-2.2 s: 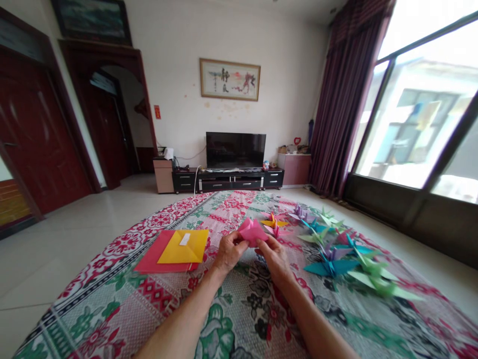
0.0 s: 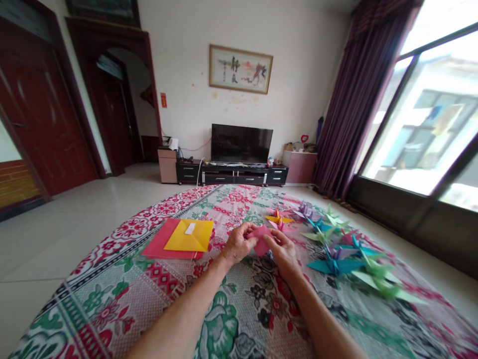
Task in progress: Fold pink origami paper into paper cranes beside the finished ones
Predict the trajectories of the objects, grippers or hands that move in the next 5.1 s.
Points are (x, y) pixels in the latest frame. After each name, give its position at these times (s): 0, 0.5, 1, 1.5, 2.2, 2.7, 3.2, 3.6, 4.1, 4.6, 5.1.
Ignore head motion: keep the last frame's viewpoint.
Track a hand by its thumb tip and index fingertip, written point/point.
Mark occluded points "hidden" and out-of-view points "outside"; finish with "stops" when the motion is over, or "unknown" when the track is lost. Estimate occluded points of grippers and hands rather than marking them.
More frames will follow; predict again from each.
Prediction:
pink folded origami paper: (261, 239) (263, 245) (261, 247) (255, 236) (245, 227) (249, 224) (251, 223) (248, 224) (248, 227) (251, 227) (257, 223)
left hand: (259, 239)/(260, 231) (258, 236)/(262, 238) (256, 238)/(261, 237) (252, 230)/(250, 223) (242, 223)/(236, 212) (243, 218)/(239, 210) (247, 218)/(242, 211) (243, 218)/(239, 210) (243, 223)/(240, 212) (248, 221)/(243, 211) (257, 228)/(256, 228)
right hand: (264, 234)/(264, 231) (263, 235)/(261, 233) (263, 236)/(262, 230) (267, 231)/(262, 227) (251, 239)/(252, 237) (254, 235)/(255, 234) (256, 235)/(256, 234) (256, 238)/(256, 234) (256, 234)/(251, 238) (252, 237)/(251, 241) (258, 235)/(255, 238)

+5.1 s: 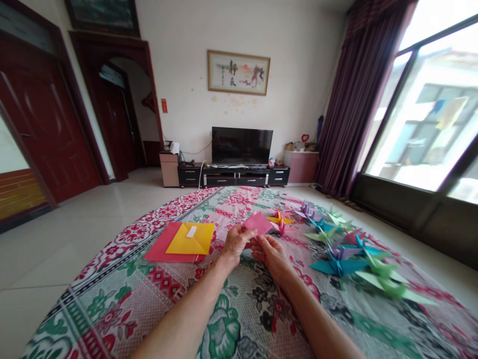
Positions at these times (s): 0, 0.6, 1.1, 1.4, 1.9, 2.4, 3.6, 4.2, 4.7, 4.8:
pink folded origami paper: (258, 224) (258, 228) (255, 234) (254, 234) (249, 241) (248, 242) (250, 241) (263, 226) (261, 229) (261, 229)
left hand: (257, 230)/(256, 230) (256, 229)/(255, 232) (254, 232)/(250, 238) (254, 232)/(252, 238) (251, 233)/(249, 234) (249, 227)/(244, 236) (250, 235)/(246, 239) (246, 221)/(252, 231) (251, 227)/(252, 237) (249, 225)/(250, 235)
right hand: (258, 236)/(256, 240) (255, 240)/(253, 240) (253, 243)/(253, 246) (252, 243)/(253, 248) (250, 248)/(253, 255) (250, 249)/(252, 256) (251, 250)/(254, 255) (261, 238)/(262, 241) (258, 240)/(259, 243) (258, 240)/(260, 246)

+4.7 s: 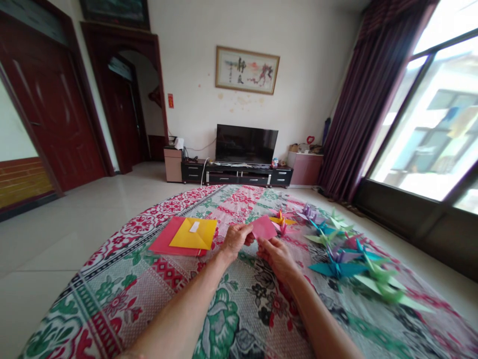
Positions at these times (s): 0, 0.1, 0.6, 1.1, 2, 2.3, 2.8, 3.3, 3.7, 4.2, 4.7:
pink folded origami paper: (264, 228) (263, 228) (268, 227) (265, 227) (262, 230) (260, 231) (257, 230) (261, 234) (259, 235) (259, 236) (261, 239)
left hand: (254, 226)/(254, 235) (251, 223)/(252, 233) (264, 235)/(261, 238) (263, 238)/(259, 243) (264, 238)/(262, 241) (264, 237)/(264, 237) (261, 236)/(262, 238) (260, 239)/(265, 238) (259, 232)/(262, 237) (259, 232)/(262, 229) (263, 237)/(266, 231)
right hand: (260, 238)/(261, 242) (260, 239)/(261, 244) (264, 236)/(263, 238) (267, 235)/(266, 239) (269, 235)/(269, 231) (267, 237)/(269, 221) (260, 241)/(264, 220) (271, 243)/(264, 234) (269, 244)/(262, 241) (265, 235)/(268, 231) (267, 235)/(267, 235)

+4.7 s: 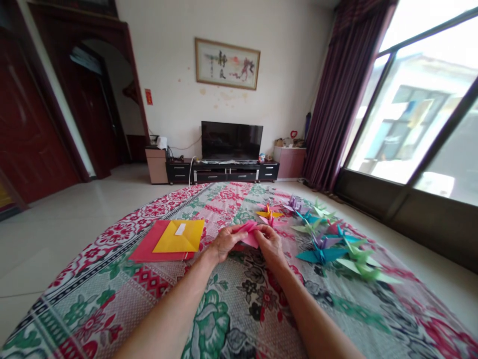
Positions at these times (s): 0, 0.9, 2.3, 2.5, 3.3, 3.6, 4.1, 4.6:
left hand: (250, 233)/(253, 226) (247, 233)/(248, 236) unknown
right hand: (254, 230)/(255, 230) (252, 234)/(250, 231) (250, 236)/(242, 224) (249, 236)/(244, 224) (250, 233)/(255, 218) (256, 228)/(262, 216) (258, 227)/(260, 220) (261, 226)/(258, 229)

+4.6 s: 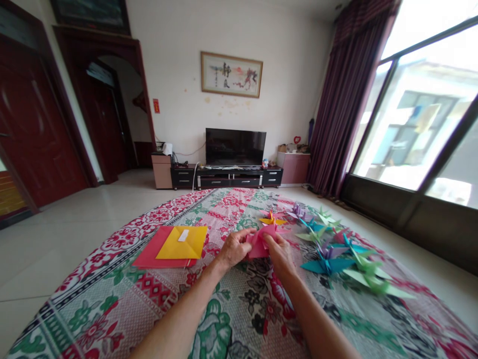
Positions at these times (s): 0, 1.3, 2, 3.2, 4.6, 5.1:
pink folded origami paper: (260, 242) (258, 249) (256, 248) (246, 242) (251, 230) (246, 229)
left hand: (251, 245)/(257, 229) (248, 249)/(257, 238) (248, 247)/(256, 238) (248, 237)/(249, 226) (252, 237)/(253, 233) (247, 236)/(249, 231)
right hand: (264, 234)/(261, 237) (267, 231)/(258, 232) (261, 233)/(256, 233) (249, 247)/(243, 236) (255, 236)/(262, 225) (253, 240)/(253, 234)

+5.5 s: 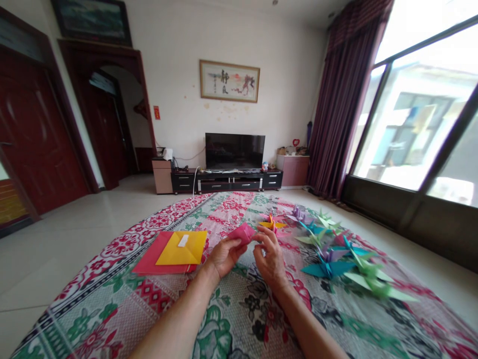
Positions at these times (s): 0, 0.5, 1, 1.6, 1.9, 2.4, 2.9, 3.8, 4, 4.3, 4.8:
pink folded origami paper: (243, 234) (246, 239) (249, 247) (249, 241) (248, 243) (245, 243) (241, 242) (247, 237) (247, 239) (252, 246) (251, 243)
left hand: (242, 241)/(242, 236) (244, 245)/(247, 238) (247, 247)/(253, 238) (240, 240)/(248, 238) (245, 248)/(249, 237) (244, 245)/(248, 239) (247, 245)/(248, 235) (247, 239)/(247, 222) (247, 239)/(248, 223) (250, 240)/(255, 236) (247, 237)/(254, 236)
right hand: (260, 247)/(252, 240) (253, 240)/(250, 243) (252, 246)/(251, 249) (252, 243)/(254, 251) (252, 244)/(254, 251) (251, 247)/(253, 254) (253, 246)/(248, 243) (254, 242)/(252, 241) (256, 242)/(254, 240) (258, 243)/(255, 237) (261, 236)/(258, 227)

